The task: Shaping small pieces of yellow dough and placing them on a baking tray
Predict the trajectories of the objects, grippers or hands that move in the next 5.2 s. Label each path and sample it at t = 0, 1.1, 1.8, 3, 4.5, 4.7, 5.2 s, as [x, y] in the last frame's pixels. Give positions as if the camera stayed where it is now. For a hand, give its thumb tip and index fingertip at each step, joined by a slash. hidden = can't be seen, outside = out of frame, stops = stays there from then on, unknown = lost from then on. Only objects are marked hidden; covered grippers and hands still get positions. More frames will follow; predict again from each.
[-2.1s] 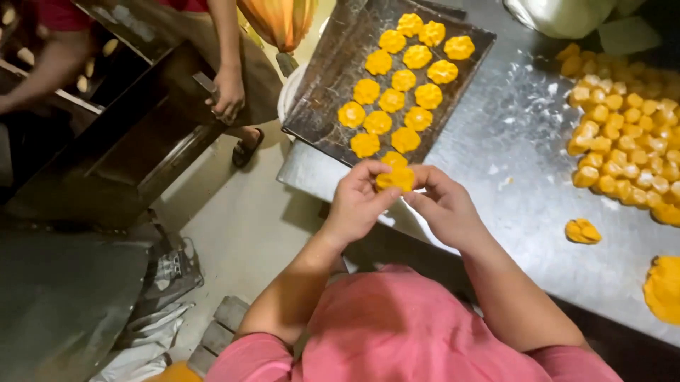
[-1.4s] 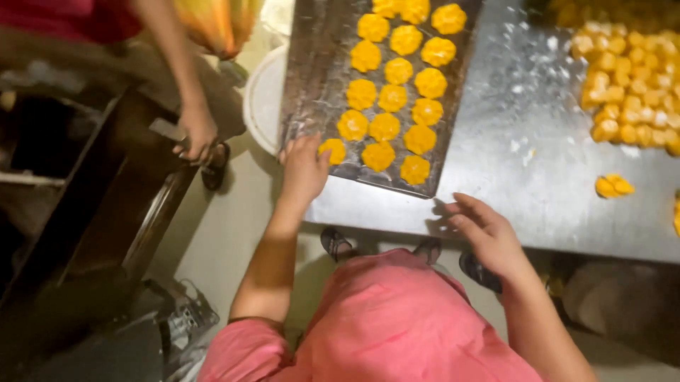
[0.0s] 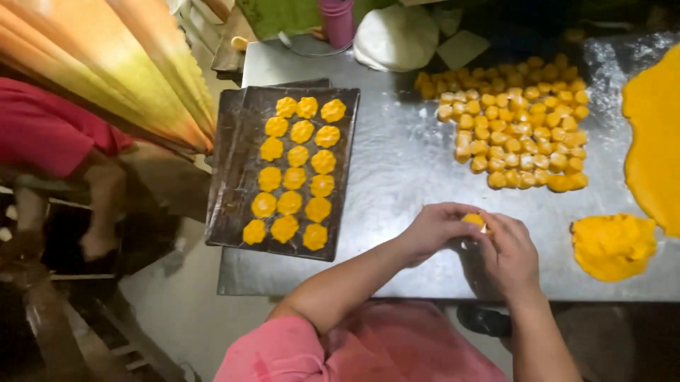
small yellow dough piece: [474, 221] [436, 256] [401, 265] [374, 292] [309, 281] [316, 285] [337, 268]
left hand: [476, 225]/[479, 211] [437, 252]/[437, 246] [406, 266]/[403, 255] [376, 297]/[381, 275] [313, 290]/[317, 269] [316, 296]/[323, 272] [343, 276]/[344, 255]
right hand: [477, 235]/[483, 213] [493, 256]/[504, 249] [399, 292]/[403, 259] [384, 305]/[388, 290] [332, 293]/[335, 272] [331, 296]/[332, 288] [352, 275]/[351, 268]

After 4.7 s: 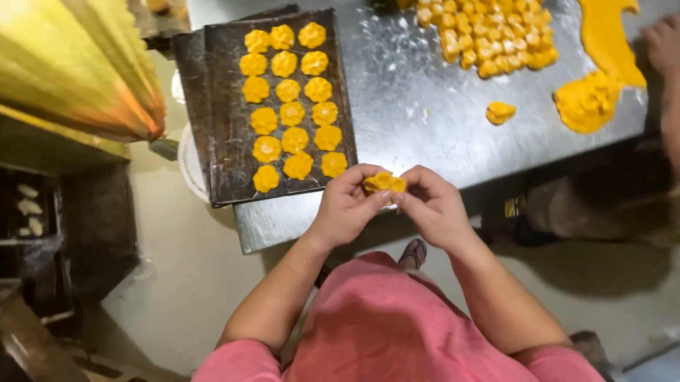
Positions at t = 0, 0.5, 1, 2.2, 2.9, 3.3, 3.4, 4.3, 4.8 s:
small yellow dough piece: [385, 184] [394, 165] [354, 165] [223, 180] stops
small yellow dough piece: hidden hidden hidden hidden [492, 97] [471, 151] [473, 155] [439, 134] [430, 155]
left hand: [388, 194]/[387, 170] [403, 172]/[398, 152] [357, 170]/[340, 160] [435, 80]/[416, 79] [491, 100]/[489, 87] [473, 154]/[469, 144] [475, 160]/[471, 151] [440, 133]/[428, 123] [429, 148]/[430, 136]
right hand: [397, 194]/[395, 187] [415, 165]/[410, 160] [375, 167]/[367, 149] [504, 146]/[504, 125] [523, 112]/[536, 82] [478, 159]/[481, 132] [480, 164]/[479, 144] [459, 142]/[458, 98] [410, 159]/[412, 138]

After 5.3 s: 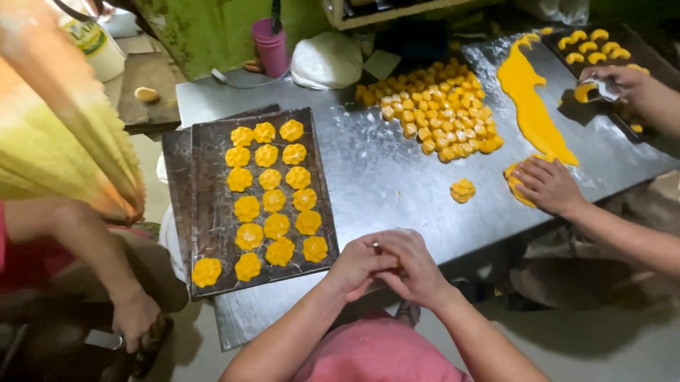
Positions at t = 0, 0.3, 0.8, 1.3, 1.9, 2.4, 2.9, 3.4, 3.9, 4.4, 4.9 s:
small yellow dough piece: [397, 239] [390, 239] [413, 238] [389, 239] [347, 247] [376, 253] [397, 254] [363, 247] [286, 241] [240, 235] [209, 237]
left hand: [398, 262]/[395, 239] [394, 244]/[386, 224] [419, 242]/[412, 220] [389, 244]/[382, 228] [351, 257]/[346, 238] [379, 261]/[372, 244] [398, 261]/[386, 247] [371, 255]/[359, 240] [295, 248]/[288, 234] [246, 241]/[236, 229] [206, 237]/[190, 226]
right hand: [378, 272]/[380, 241] [394, 255]/[399, 222] [416, 244]/[415, 237] [395, 237]/[394, 235] [364, 262]/[361, 246] [387, 267]/[385, 256] [409, 258]/[404, 251] [375, 250]/[374, 246] [303, 245]/[301, 243] [264, 246]/[268, 223] [370, 241]/[365, 223]

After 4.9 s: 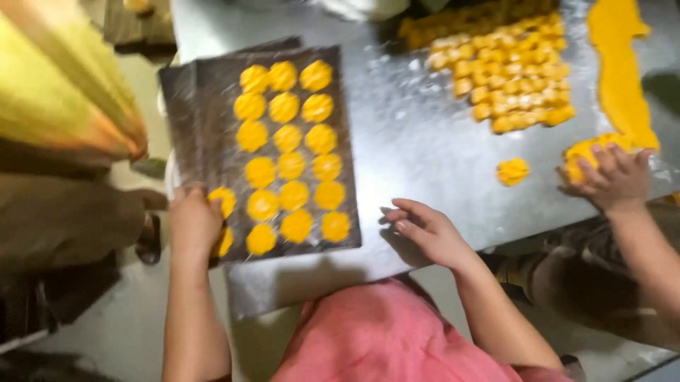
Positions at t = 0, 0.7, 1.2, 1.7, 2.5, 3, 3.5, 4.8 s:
small yellow dough piece: hidden [462, 91] [522, 181] [477, 259] [506, 238] [453, 193] [449, 205] [543, 205]
left hand: [218, 200]/[199, 186] [465, 92]/[461, 90] [523, 188]/[518, 175] [475, 260]/[471, 241] [499, 246]/[490, 230] [453, 189]/[450, 180] [456, 214]/[455, 189] [522, 222]/[494, 160]
right hand: [400, 225]/[395, 202] [539, 195]/[524, 182] [537, 194]/[536, 176] [491, 286]/[495, 263] [534, 259]/[532, 239] [510, 174]/[525, 154] [439, 228]/[451, 187] [613, 230]/[560, 145]

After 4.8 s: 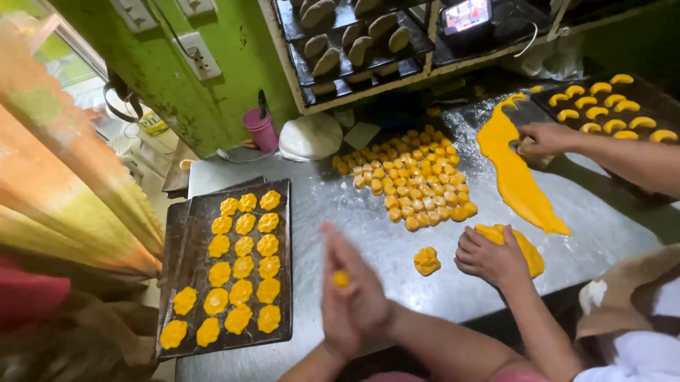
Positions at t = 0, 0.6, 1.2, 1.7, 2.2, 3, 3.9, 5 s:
small yellow dough piece: [340, 279] hidden hidden hidden [354, 320] [297, 330] [326, 315] [276, 312]
left hand: [332, 294]/[332, 251] [314, 300]/[295, 239] [276, 311]/[300, 254] [361, 376]/[370, 310] [362, 331]/[347, 306] [298, 337]/[299, 317] [329, 328]/[324, 311] [276, 323]/[270, 306]
right hand: [353, 290]/[333, 235] [283, 340]/[302, 268] outside/[307, 331] outside/[376, 333] [376, 338]/[371, 312] [297, 342]/[300, 334] [332, 322]/[329, 318] [276, 329]/[278, 320]

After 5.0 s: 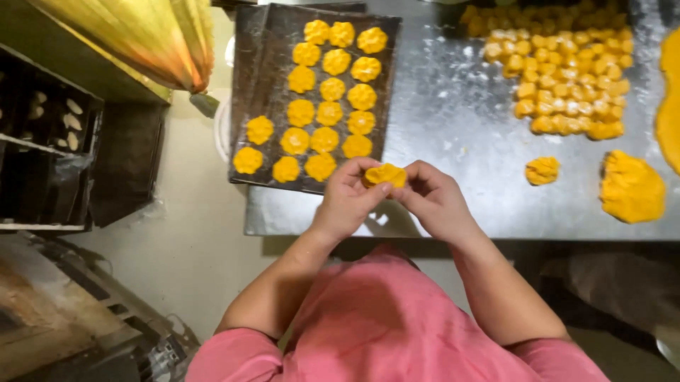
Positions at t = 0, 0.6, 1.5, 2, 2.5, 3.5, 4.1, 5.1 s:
small yellow dough piece: [386, 175] [264, 103] stops
small yellow dough piece: hidden hidden hidden [558, 190] [488, 230] [417, 277] [480, 233] [503, 207]
left hand: [386, 186]/[380, 167] [256, 80]/[247, 61] [524, 137]/[528, 136] unknown
right hand: [392, 193]/[394, 185] [390, 217]/[394, 191] [563, 227]/[568, 208] [555, 208]/[565, 172] [500, 235]/[499, 210] [427, 307]/[431, 282] [498, 247]/[496, 232] [522, 211]/[518, 211]

